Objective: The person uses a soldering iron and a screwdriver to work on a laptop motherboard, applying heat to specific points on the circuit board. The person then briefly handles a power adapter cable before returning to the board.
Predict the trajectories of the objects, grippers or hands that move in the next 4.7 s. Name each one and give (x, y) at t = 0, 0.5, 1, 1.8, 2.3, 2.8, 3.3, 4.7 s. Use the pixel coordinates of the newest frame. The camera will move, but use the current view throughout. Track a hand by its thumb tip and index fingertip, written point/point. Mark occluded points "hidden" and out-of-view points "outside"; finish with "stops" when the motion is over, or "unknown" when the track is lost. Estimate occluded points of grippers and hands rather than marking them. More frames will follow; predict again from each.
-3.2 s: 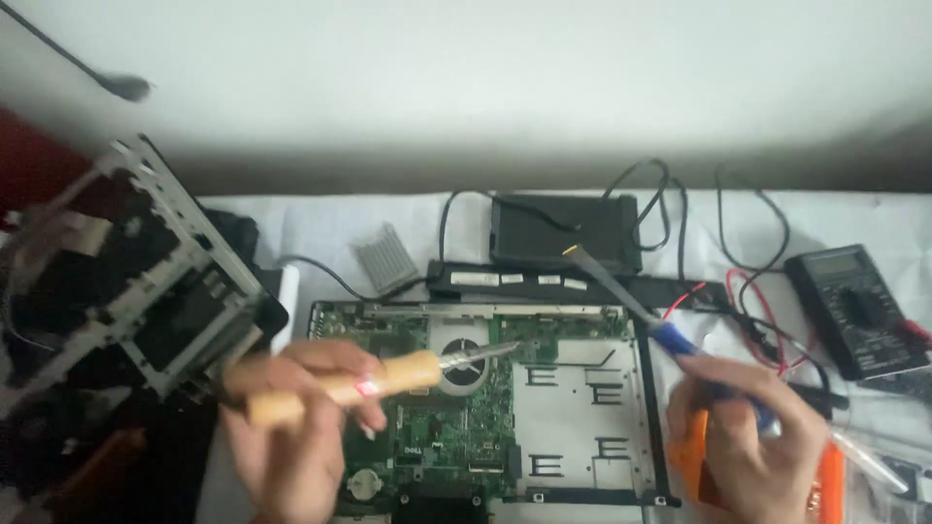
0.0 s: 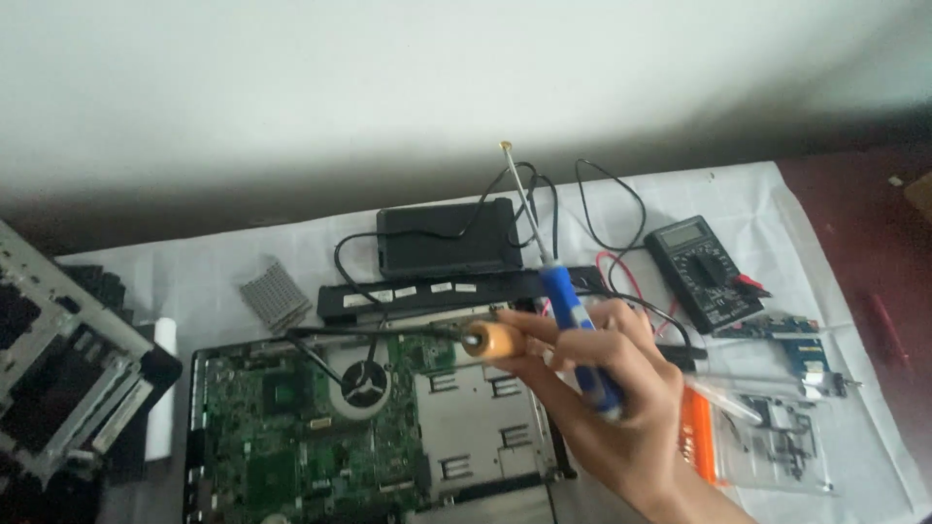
wooden-handled soldering iron: (502, 341) (473, 373) (418, 413) (160, 447) (216, 463) (241, 432) (248, 435) (258, 416)
blue-handled screwdriver: (559, 288) (514, 320) (457, 365) (545, 306) (544, 340) (537, 340) stops
right hand: (501, 363)/(560, 366) (479, 387)/(518, 398) (437, 421)/(467, 442) (658, 381)/(573, 306) (572, 312)/(548, 331) (558, 314)/(539, 333) (559, 311)/(540, 328) (569, 305)/(545, 326)

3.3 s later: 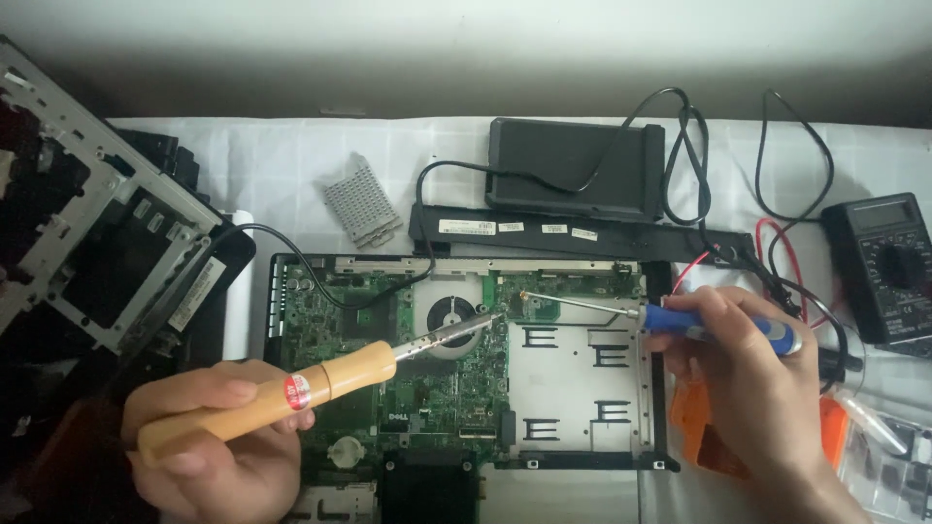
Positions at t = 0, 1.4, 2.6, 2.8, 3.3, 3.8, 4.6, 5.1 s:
wooden-handled soldering iron: (338, 376) (348, 355) (367, 343) (346, 353) (325, 358) (313, 382) (356, 363) (361, 351)
blue-handled screwdriver: (663, 317) (666, 312) (655, 313) (655, 314) (670, 310) (681, 307) (681, 304) (688, 297)
left hand: (179, 450)/(253, 420) (213, 415)/(258, 391) (247, 377)/(286, 363) (215, 383)/(255, 378) (199, 412)/(222, 382) (212, 450)/(218, 408) (255, 422)/(262, 387) (258, 405)/(186, 367)
right hand: (706, 294)/(667, 306) (721, 289)/(675, 305) (699, 290)/(662, 304) (700, 290)/(663, 304) (726, 287)/(679, 304) (740, 281)/(692, 299) (743, 277)/(694, 297) (748, 269)/(697, 293)

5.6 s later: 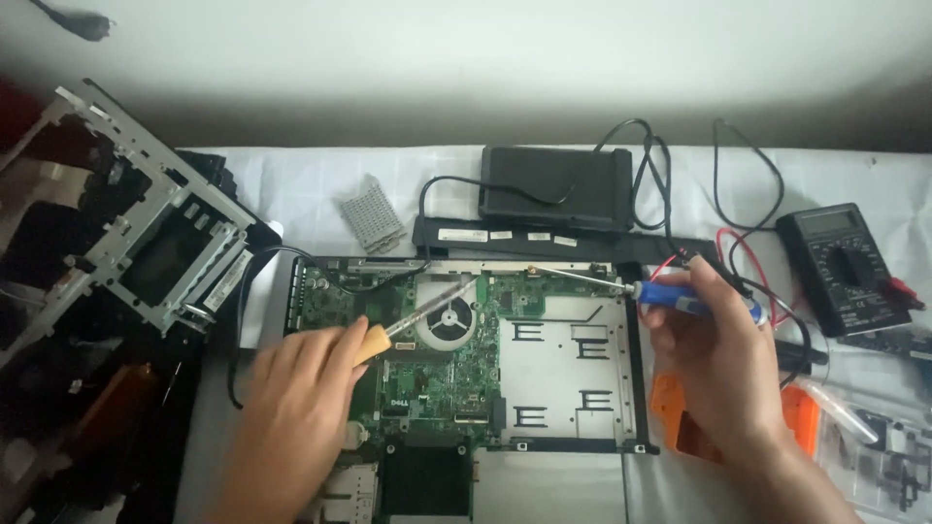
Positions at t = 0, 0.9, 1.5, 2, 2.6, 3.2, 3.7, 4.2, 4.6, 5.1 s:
wooden-handled soldering iron: (370, 344) (227, 281) (302, 297) (293, 299) (413, 361) (648, 486) (622, 450) (437, 377) (339, 344) (297, 377)
blue-handled screwdriver: (654, 293) (650, 303) (655, 328) (660, 318) (869, 438) outside outside (889, 516) (905, 520) (800, 491)
left hand: (363, 376)/(365, 324) (262, 325)/(276, 292) (314, 331)/(292, 294) (309, 335)/(288, 311) (418, 418)/(416, 371) (638, 522)/(639, 455) (615, 485)/(626, 429) (447, 415)/(438, 344) (353, 379)/(343, 333) (310, 423)/(328, 357)
right hand: (701, 263)/(663, 289) (689, 283)/(662, 292) (672, 367)/(681, 329) (691, 342)/(709, 306) (849, 461)/(903, 459) outside outside outside outside (841, 511)/(827, 499)

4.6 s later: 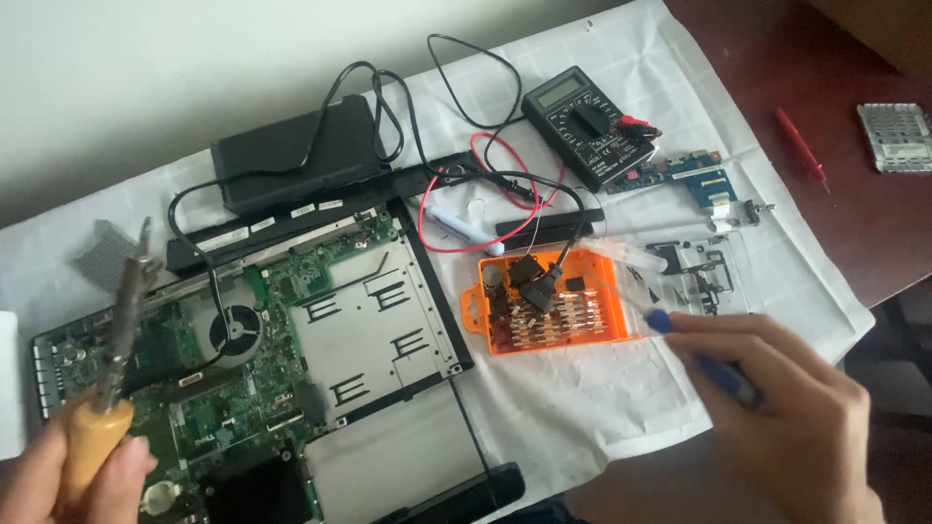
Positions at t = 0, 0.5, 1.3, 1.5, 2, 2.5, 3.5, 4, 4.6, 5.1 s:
wooden-handled soldering iron: (105, 408) outside outside outside outside (144, 335) (155, 344) (143, 347) (63, 356) outside
blue-handled screwdriver: (663, 323) (575, 340) (401, 290) (413, 228) (605, 76) (491, 150) (596, 178) (590, 174) (361, 52) (376, 8)
black power cord: (380, 103) (380, 103) (380, 103) (380, 103) (380, 103) (380, 103) (381, 104) (375, 107) (409, 116) (402, 101)
left hand: (136, 436)/(112, 394) outside/(26, 428) outside/(32, 516) outside/(28, 502) outside/(5, 438) (144, 370)/(189, 395) (155, 381)/(204, 385) (143, 381)/(195, 386) (62, 381)/(152, 391) outside/(50, 411)
right hand: (673, 348)/(675, 340) (601, 340)/(599, 336) (421, 308)/(426, 267) (446, 208)/(436, 195) (582, 69)/(537, 152) (462, 194)/(486, 167) (531, 234)/(528, 181) (539, 236)/(542, 213) (310, 97)/(391, 67) (358, 80)/(378, 47)

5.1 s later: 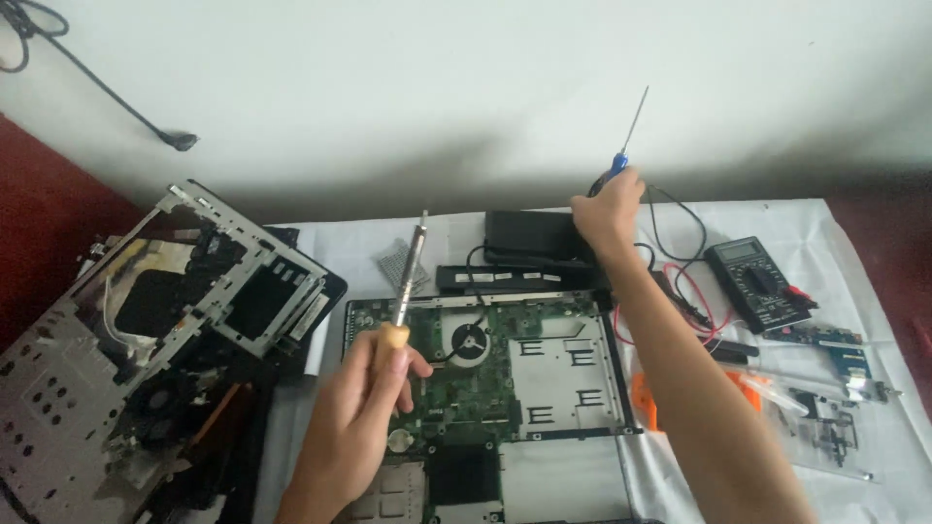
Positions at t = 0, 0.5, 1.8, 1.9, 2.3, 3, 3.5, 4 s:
wooden-handled soldering iron: (395, 332) (153, 346) (222, 313) (260, 302) (380, 304) (433, 305) (424, 313) (78, 388)
blue-handled screwdriver: (619, 163) (523, 207) (531, 256) (557, 259) (614, 270) (628, 321) (633, 349) (550, 145)
black power cord: (600, 218) (500, 247) (493, 329) (497, 333) (532, 345) (513, 349) (504, 350) (416, 217)
left hand: (398, 352)/(422, 363) (148, 374)/(224, 356) (221, 342)/(282, 335) (270, 333)/(316, 331) (495, 416)/(435, 272) (525, 397)/(489, 325) (519, 392)/(465, 340) (107, 404)/(164, 389)
right hand: (585, 201)/(607, 185) (495, 254)/(506, 233) (468, 310)/(511, 299) (491, 298)/(539, 292) (533, 308)/(587, 307) (537, 331)/(589, 346) (538, 324)/(587, 353) (430, 129)/(506, 153)

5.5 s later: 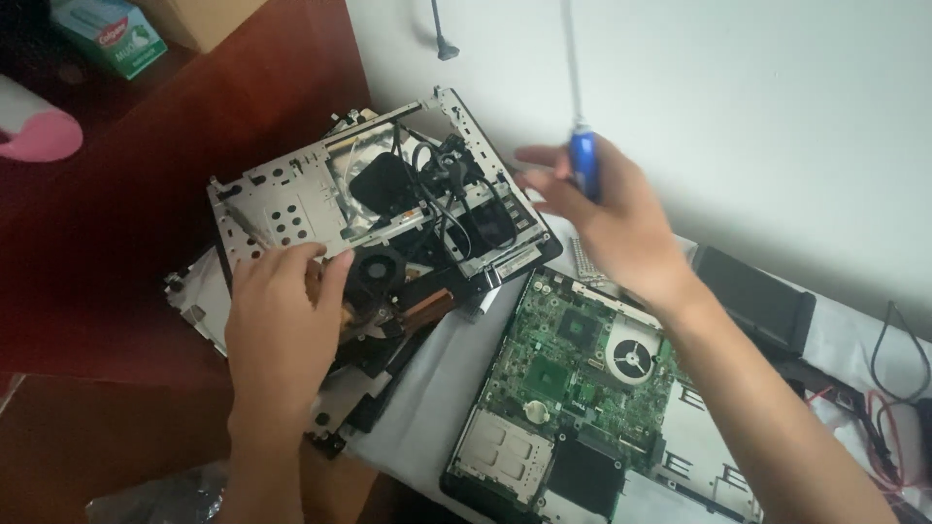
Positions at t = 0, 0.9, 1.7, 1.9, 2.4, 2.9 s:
wooden-handled soldering iron: (291, 265) (316, 262) (338, 279) stops
blue-handled screwdriver: (582, 148) (575, 247) (732, 378) (758, 429) (832, 471) (840, 436)
left hand: (344, 257)/(327, 254) (379, 291)/(352, 256) unknown
right hand: (538, 177)/(555, 187) (534, 273)/(557, 280) (729, 368)/(703, 387) (764, 420)/(732, 422) (829, 494)/(789, 451) (853, 467)/(840, 450)

